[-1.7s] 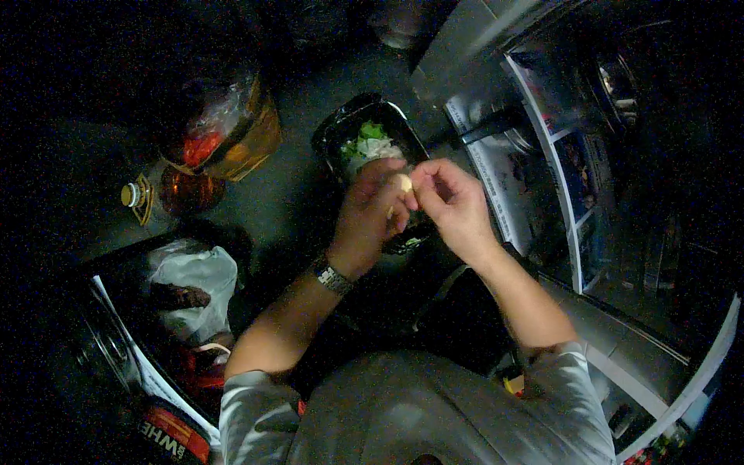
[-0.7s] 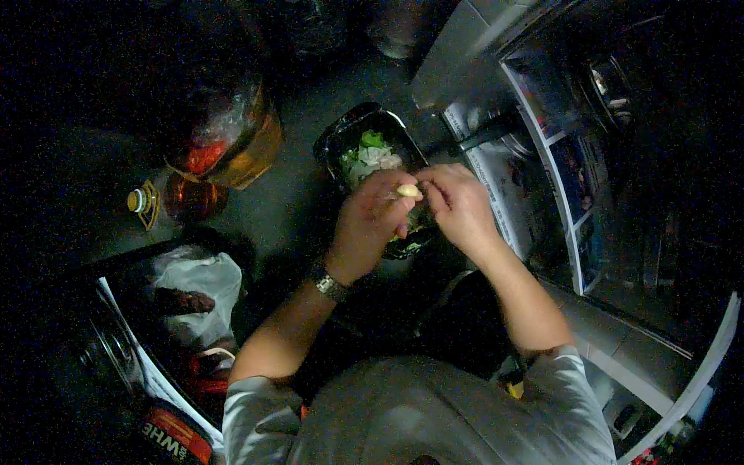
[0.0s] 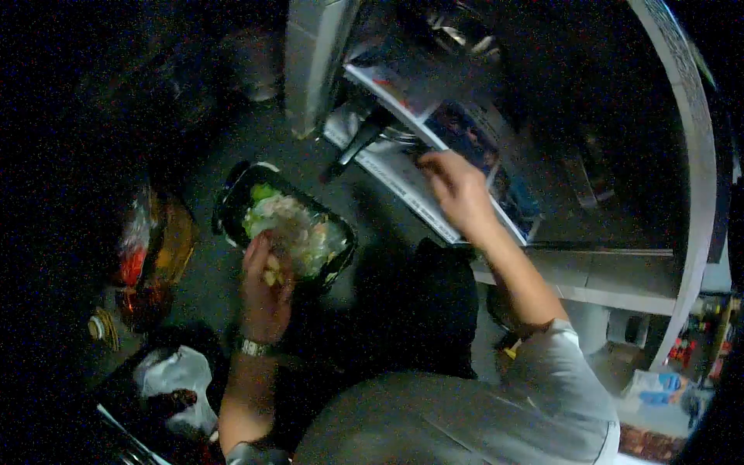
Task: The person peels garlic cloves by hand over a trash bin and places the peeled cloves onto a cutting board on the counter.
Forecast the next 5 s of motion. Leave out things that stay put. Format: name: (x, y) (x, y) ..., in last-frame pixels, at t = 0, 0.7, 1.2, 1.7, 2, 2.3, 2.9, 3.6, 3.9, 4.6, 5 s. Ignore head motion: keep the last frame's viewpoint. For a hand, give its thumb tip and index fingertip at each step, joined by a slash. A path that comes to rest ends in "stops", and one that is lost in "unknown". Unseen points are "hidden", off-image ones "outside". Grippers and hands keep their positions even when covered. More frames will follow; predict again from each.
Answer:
small garlic clove: hidden hidden (325, 239) (313, 246) (307, 244) (316, 217) (318, 210) (305, 237) (306, 239) (313, 239) (317, 239)
left hand: (264, 242)/(273, 230) (277, 238)/(286, 236) (317, 250)/(327, 245) (303, 243)/(311, 250) (298, 244)/(308, 254) (295, 240)/(300, 249) (290, 231)/(284, 237) (304, 247)/(299, 238) (305, 246)/(298, 243) (308, 255)/(310, 233) (308, 256)/(310, 237)
right hand: (435, 171)/(430, 160) (466, 123)/(469, 117) (331, 242)/(334, 231) (320, 245)/(321, 240) (310, 248)/(307, 242) (317, 221)/(314, 218) (323, 209)/(318, 206) (311, 239)/(309, 235) (315, 241)/(311, 236) (326, 246)/(324, 243) (327, 245)/(324, 242)

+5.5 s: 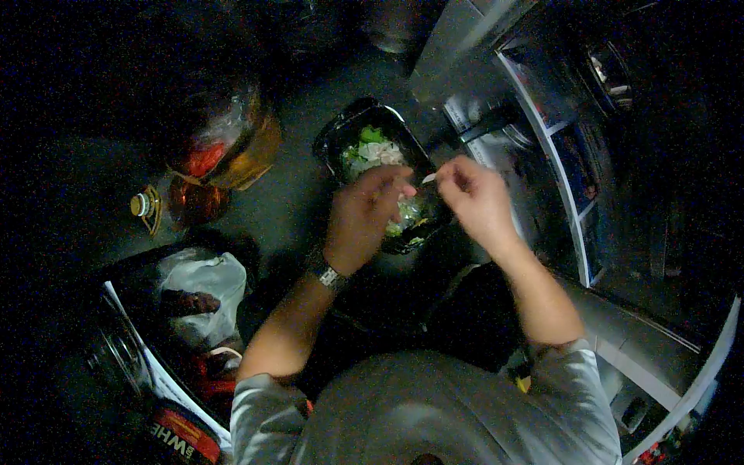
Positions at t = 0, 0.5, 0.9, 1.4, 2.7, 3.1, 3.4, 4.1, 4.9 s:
small garlic clove: (419, 193) (414, 193) (410, 192) (411, 190) (407, 178) (412, 183) (412, 186) (413, 188) (403, 181)
right hand: (443, 176)/(444, 175) (419, 183)/(420, 181) (418, 192)/(423, 192) (422, 192)/(423, 192) (416, 184)/(413, 184) (425, 189)/(424, 186) (425, 190)/(425, 189) (423, 191)/(418, 194) (414, 187)/(415, 179)

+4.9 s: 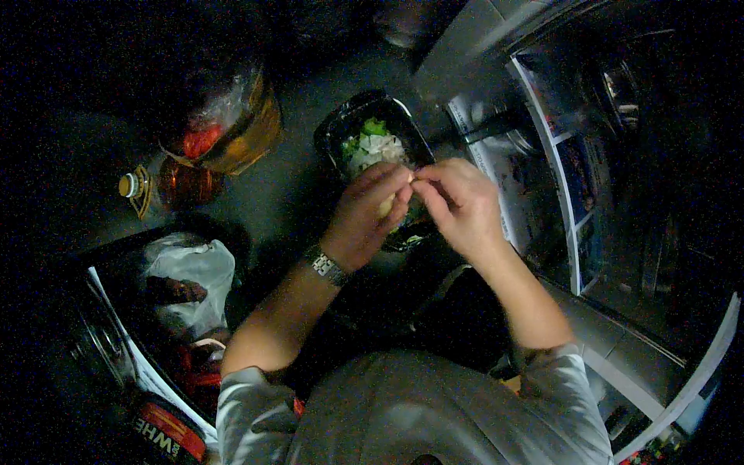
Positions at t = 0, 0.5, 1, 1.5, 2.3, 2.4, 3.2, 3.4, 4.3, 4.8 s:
handful of peeled garlic cloves: (386, 206) (388, 210) hidden hidden (397, 199) (397, 199) (394, 194) (394, 194) (387, 208) (365, 207)
left hand: (408, 195)/(408, 179) (408, 188)/(408, 184) (419, 184)/(423, 183) (420, 186)/(426, 181) (416, 190)/(414, 185) (417, 189)/(416, 185) (415, 188)/(420, 183) (418, 189)/(423, 185) (399, 182)/(414, 194) (376, 182)/(386, 175)
right hand: (423, 185)/(425, 177) (425, 187)/(431, 186) (438, 177)/(441, 178) (438, 173)/(439, 171) (431, 185)/(430, 185) (431, 184)/(430, 185) (433, 180)/(433, 176) (439, 173)/(441, 172) (423, 186)/(419, 178) (448, 207)/(448, 193)

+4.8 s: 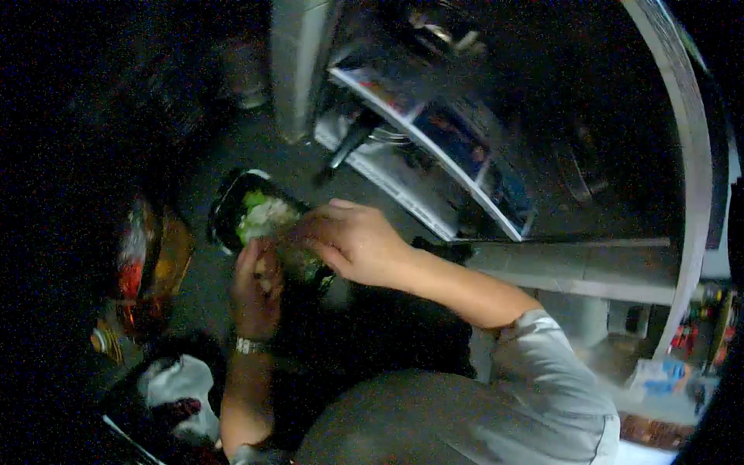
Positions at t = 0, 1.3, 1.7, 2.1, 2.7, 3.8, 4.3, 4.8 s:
garlic clove: hidden (321, 244) (323, 229) (311, 226) (299, 228) (289, 229) (298, 234) (281, 230)
handful of peeled garlic cloves: (264, 274) (299, 272) (296, 262) (293, 251) (285, 253) (277, 255) (279, 257) (281, 260)
left hand: (260, 251)/(269, 238) (329, 257)/(319, 246) (325, 239)/(326, 231) (314, 230)/(314, 217) (303, 235)/(296, 225) (292, 236)/(281, 221) (297, 240)/(295, 235) (271, 233)/(279, 230)
right hand: (320, 244)/(314, 231) (328, 242)/(318, 238) (329, 224)/(321, 221) (322, 217)/(317, 211) (307, 229)/(308, 228) (299, 227)/(305, 230) (307, 229)/(309, 224) (311, 223)/(316, 219)

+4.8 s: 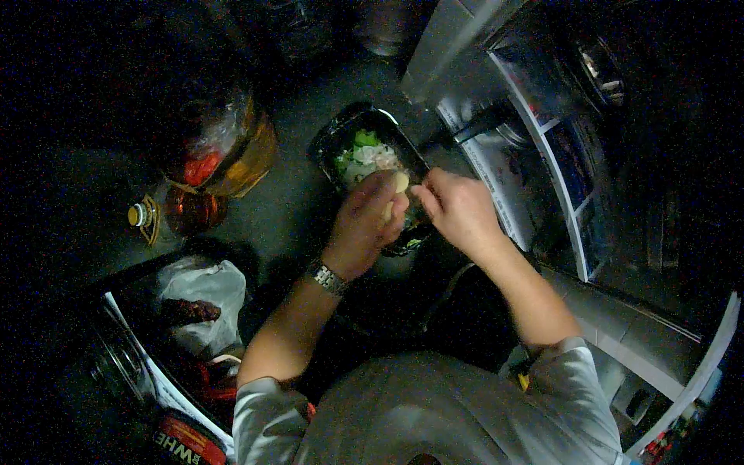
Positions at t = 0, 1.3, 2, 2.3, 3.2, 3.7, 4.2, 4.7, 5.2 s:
garlic clove: (401, 183) (407, 191) (399, 192) (393, 186) (407, 190) (402, 187) (400, 188) (382, 185) hidden
garlic clove: hidden hidden hidden hidden (449, 190) hidden hidden hidden (428, 171)
handful of peeled garlic cloves: (388, 210) (385, 207) (387, 218) (381, 215) (386, 207) (379, 204) (373, 201) (375, 210) (378, 213)
left hand: (391, 180)/(397, 182) (412, 199)/(415, 187) (396, 185)/(405, 177) (388, 184)/(398, 177) (411, 202)/(402, 183) (406, 199)/(395, 182) (400, 193)/(396, 188) (381, 180)/(392, 180) (397, 196)/(401, 193)
right hand: (427, 188)/(434, 186) (424, 190)/(423, 194) (434, 188)/(428, 192) (430, 180)/(430, 183) (421, 188)/(422, 188) (437, 175)/(436, 170) (418, 199)/(421, 190) (417, 189)/(416, 178) (427, 175)/(413, 152)

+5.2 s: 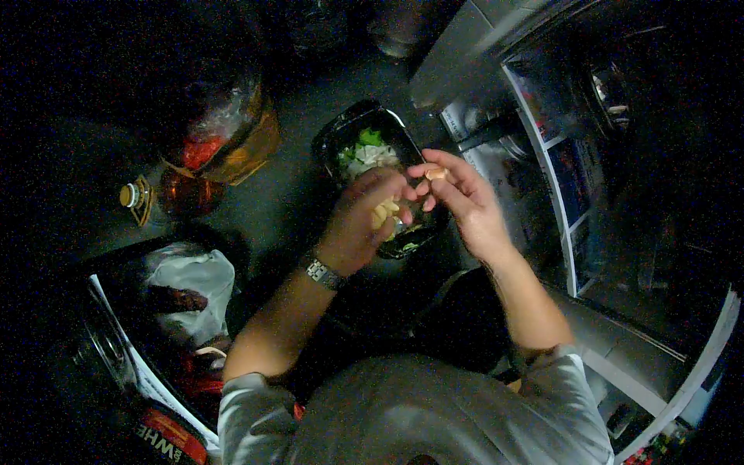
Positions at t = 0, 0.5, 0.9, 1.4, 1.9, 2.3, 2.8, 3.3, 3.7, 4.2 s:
garlic clove: (436, 174) (420, 183) (417, 187) (414, 192) (416, 188) (402, 180) (413, 180) (414, 187) (413, 190) hidden
handful of peeled garlic cloves: (385, 212) (380, 196) (389, 200) (389, 202) (390, 204) hidden hidden hidden (390, 199) hidden
left hand: (406, 197)/(409, 194) (413, 186)/(418, 193) (415, 196)/(414, 183) (414, 199)/(410, 186) (417, 195)/(415, 178) (404, 186)/(410, 171) (411, 186)/(418, 176) (405, 187)/(412, 183) stops
right hand: (435, 179)/(423, 154) (417, 194)/(420, 148) (426, 190)/(423, 179) (423, 199)/(426, 197) (430, 185)/(434, 185) (435, 189)/(438, 184) (421, 187)/(418, 190) (425, 191)/(422, 192) (424, 194)/(420, 194) (443, 193)/(438, 201)

